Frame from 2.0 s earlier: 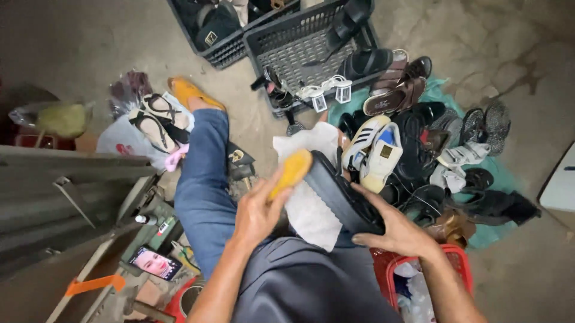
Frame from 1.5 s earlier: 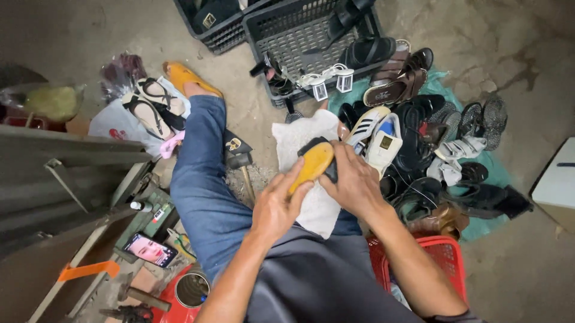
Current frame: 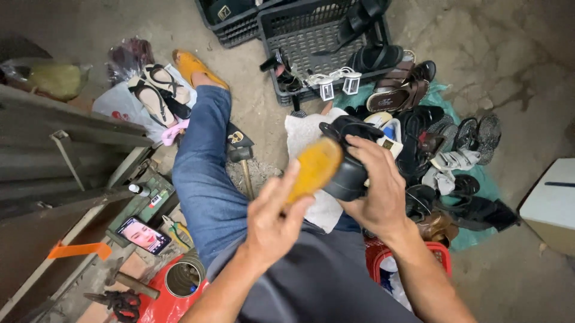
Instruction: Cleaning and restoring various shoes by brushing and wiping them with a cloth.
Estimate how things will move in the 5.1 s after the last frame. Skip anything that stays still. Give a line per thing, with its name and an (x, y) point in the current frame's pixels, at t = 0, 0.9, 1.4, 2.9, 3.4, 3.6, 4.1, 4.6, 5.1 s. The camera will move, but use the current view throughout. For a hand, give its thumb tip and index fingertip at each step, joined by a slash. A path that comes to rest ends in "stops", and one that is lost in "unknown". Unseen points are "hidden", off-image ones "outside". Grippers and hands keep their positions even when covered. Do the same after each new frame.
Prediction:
yellow shoe brush: (313, 169) (300, 149) (292, 155) (194, 201) (210, 197) (201, 193) (181, 283) (181, 286) hidden
black chunky shoe: (350, 157) (344, 173) (323, 157) (335, 33) hidden hidden hidden (354, 28) (354, 28)
left hand: (308, 199)/(296, 165) (299, 168)/(292, 142) (293, 175)/(283, 147) (206, 188)/(187, 178) (214, 184)/(197, 176) (203, 184)/(181, 177) (171, 281)/(180, 280) (175, 285)/(175, 285) (232, 197)/(232, 195)
right hand: (328, 177)/(347, 148) (349, 218)/(373, 182) (319, 213)/(326, 189) (359, 17)/(369, 12) unknown

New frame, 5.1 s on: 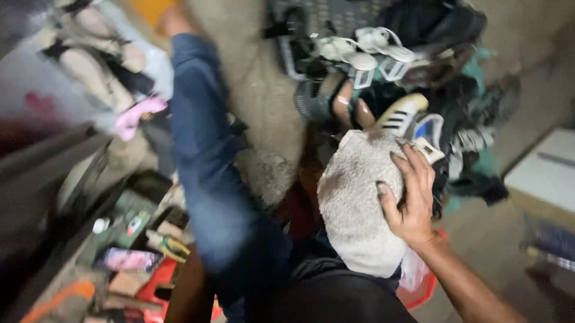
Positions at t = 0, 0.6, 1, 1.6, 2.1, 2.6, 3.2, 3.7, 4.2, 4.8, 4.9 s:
rubber mallet with wooden handle: hidden hidden hidden outside outside outside (402, 318) (377, 307) (366, 299) (336, 255) (307, 242)
black platform sandal with thin straps: (447, 135) (447, 135) (447, 135) (441, 142) (469, 245) (373, 283) (400, 279) outside outside (448, 303) (449, 301)
left hand: (226, 194)/(226, 189) (254, 197)/(252, 186) (190, 211)/(181, 193) outside outside outside/(365, 307) (383, 320)/(370, 307) (357, 297)/(340, 310) (343, 292)/(325, 312) (318, 257)/(325, 249) (310, 248)/(316, 249)
right hand: (380, 187)/(393, 158) (390, 191)/(405, 159) (419, 199)/(434, 184) (425, 143)/(417, 143) (431, 229)/(449, 209) (358, 241)/(376, 206) (375, 244)/(388, 206) (388, 263)/(407, 234) (414, 277)/(429, 249) (421, 260)/(430, 230) (422, 258)/(429, 228)

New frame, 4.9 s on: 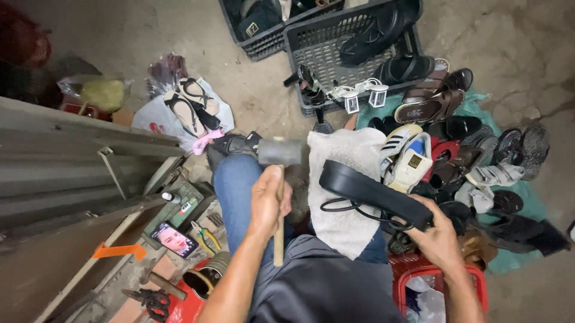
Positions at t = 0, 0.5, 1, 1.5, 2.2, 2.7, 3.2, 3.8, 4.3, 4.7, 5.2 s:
rubber mallet with wooden handle: (279, 155) (283, 162) (297, 170) (313, 158) (325, 170) (353, 219) (375, 235) (362, 227) (358, 212) (336, 202) (303, 185)
black platform sandal with thin straps: (376, 195) (378, 194) (376, 193) (374, 183) (355, 163) (355, 164) (361, 158) (368, 171) (374, 196) (376, 202) (385, 212)
left hand: (287, 174)/(293, 181) (289, 180)/(298, 186) (290, 179)/(298, 187) (308, 174)/(310, 186) (319, 195)/(318, 203) (336, 240)/(334, 215) (353, 250)/(357, 227) (342, 234)/(345, 210) (339, 222)/(340, 199) (320, 213)/(321, 194) (306, 208)/(300, 222)
right hand: (398, 220)/(405, 198) (401, 217)/(408, 195) (405, 223)/(425, 182) (405, 210)/(413, 197) (386, 192)/(377, 192) (386, 193)/(375, 189) (390, 193)/(370, 206) (401, 205)/(385, 206) (410, 222)/(397, 227) (414, 225)/(400, 229) (429, 222)/(418, 225)

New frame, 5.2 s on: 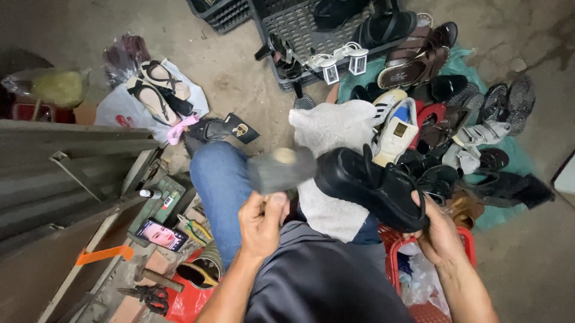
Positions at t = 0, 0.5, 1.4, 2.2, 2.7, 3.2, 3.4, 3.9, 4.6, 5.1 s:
rubber mallet with wooden handle: (280, 171) (279, 160) (291, 173) (323, 208) (328, 199) (303, 184) (306, 176) (316, 179) (307, 176) (295, 157)
black platform sandal with thin straps: (370, 188) (374, 194) (353, 189) (333, 184) (313, 174) (342, 185) (342, 183) (341, 183) (339, 177) (339, 162)
left hand: (285, 196)/(281, 210) (285, 189)/(290, 194) (285, 196)/(288, 195) (308, 224)/(310, 210) (314, 216)/(316, 201) (293, 202)/(283, 221) (301, 201)/(293, 213) (315, 203)/(304, 214) (300, 199)/(299, 201) (288, 179)/(290, 175)
right hand: (415, 195)/(404, 198) (418, 197)/(416, 189) (375, 205)/(388, 178) (365, 205)/(376, 178) (349, 191)/(354, 168) (373, 205)/(386, 180) (372, 208)/(383, 182) (367, 207)/(369, 175) (365, 204)/(369, 170) (363, 192)/(370, 163)

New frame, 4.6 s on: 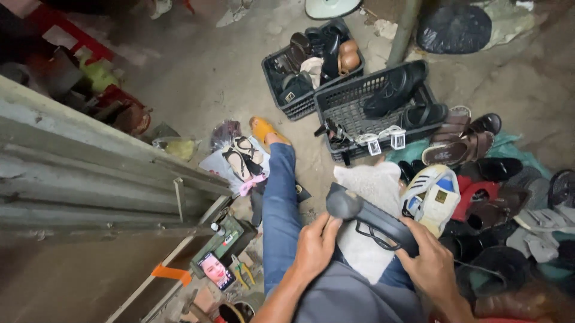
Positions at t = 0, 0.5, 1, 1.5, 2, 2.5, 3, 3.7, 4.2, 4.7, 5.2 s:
rubber mallet with wooden handle: (342, 205) (335, 194) (340, 190) (318, 175) (313, 176) (314, 178) (313, 158) (348, 177) (353, 188) (350, 184) (310, 200)
black platform sandal with thin straps: (376, 223) (377, 212) (385, 214) (358, 191) (363, 196) (367, 200) (377, 188) (405, 203) (436, 217) (441, 216) (444, 215)
left hand: (336, 223)/(335, 227) (328, 209)/(330, 208) (331, 204)/(329, 212) (319, 189)/(322, 206) (317, 188)/(321, 197) (320, 190)/(330, 194) (317, 176)/(321, 195) (339, 192)/(341, 207) (340, 205)/(348, 199) (344, 197)/(346, 189) (309, 222)/(318, 212)
right hand: (401, 251)/(403, 218) (400, 242)/(405, 213) (413, 248)/(414, 216) (354, 205)/(368, 173) (364, 215)/(370, 184) (365, 216)/(368, 180) (362, 209)/(384, 170) (399, 224)/(434, 186) (437, 239)/(479, 205) unknown

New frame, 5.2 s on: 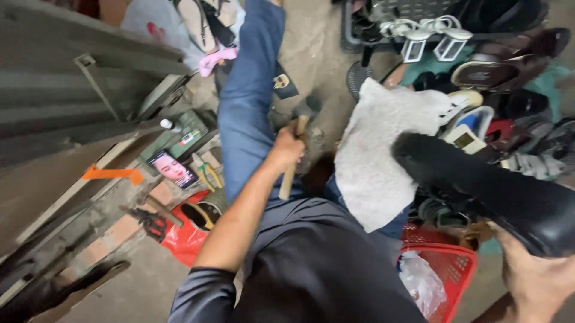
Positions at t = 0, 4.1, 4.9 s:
black platform sandal with thin straps: (485, 190) (468, 155) (365, 176)
left hand: (300, 141)/(312, 129) (287, 153)/(276, 128) (322, 157)/(321, 130)
right hand: (494, 217)/(542, 203) (520, 199)/(525, 187) (431, 178)/(425, 122)

